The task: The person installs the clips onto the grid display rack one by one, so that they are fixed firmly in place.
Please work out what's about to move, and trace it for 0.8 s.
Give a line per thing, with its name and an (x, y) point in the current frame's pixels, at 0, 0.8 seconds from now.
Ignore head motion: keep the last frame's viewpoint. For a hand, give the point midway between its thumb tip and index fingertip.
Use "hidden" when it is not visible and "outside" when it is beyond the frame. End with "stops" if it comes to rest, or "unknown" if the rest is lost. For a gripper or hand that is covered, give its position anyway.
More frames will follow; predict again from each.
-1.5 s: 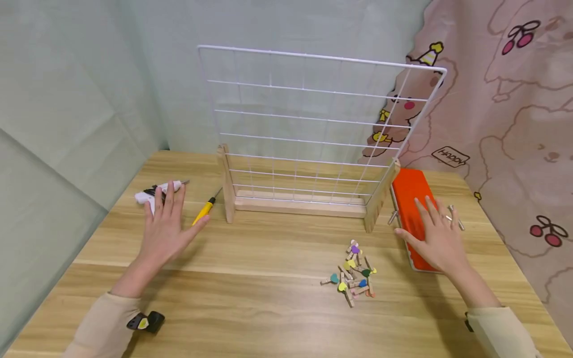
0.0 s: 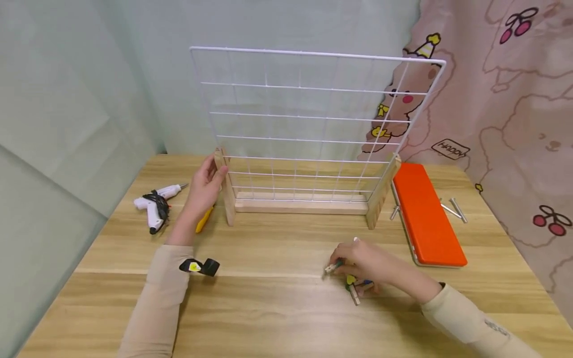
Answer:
teal heart wooden clip: (333, 266) (271, 165)
right hand: (323, 271) (258, 165)

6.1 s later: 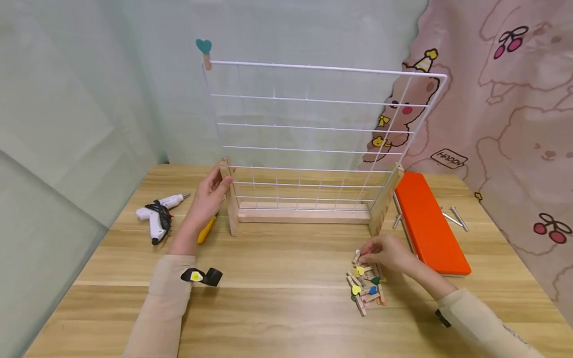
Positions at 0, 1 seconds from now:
right hand: (352, 258) (237, 72)

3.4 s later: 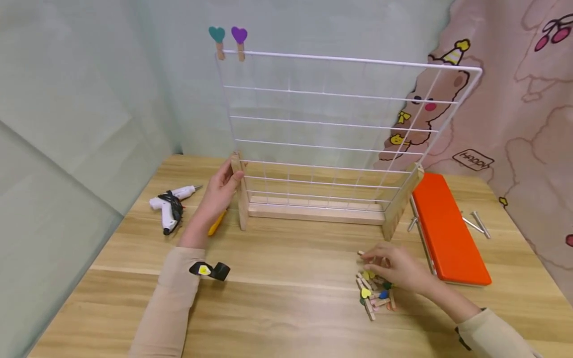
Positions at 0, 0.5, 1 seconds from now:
pale yellow heart wooden clip: (368, 275) (362, 273) (345, 234)
right hand: (353, 264) (352, 277) (335, 235)

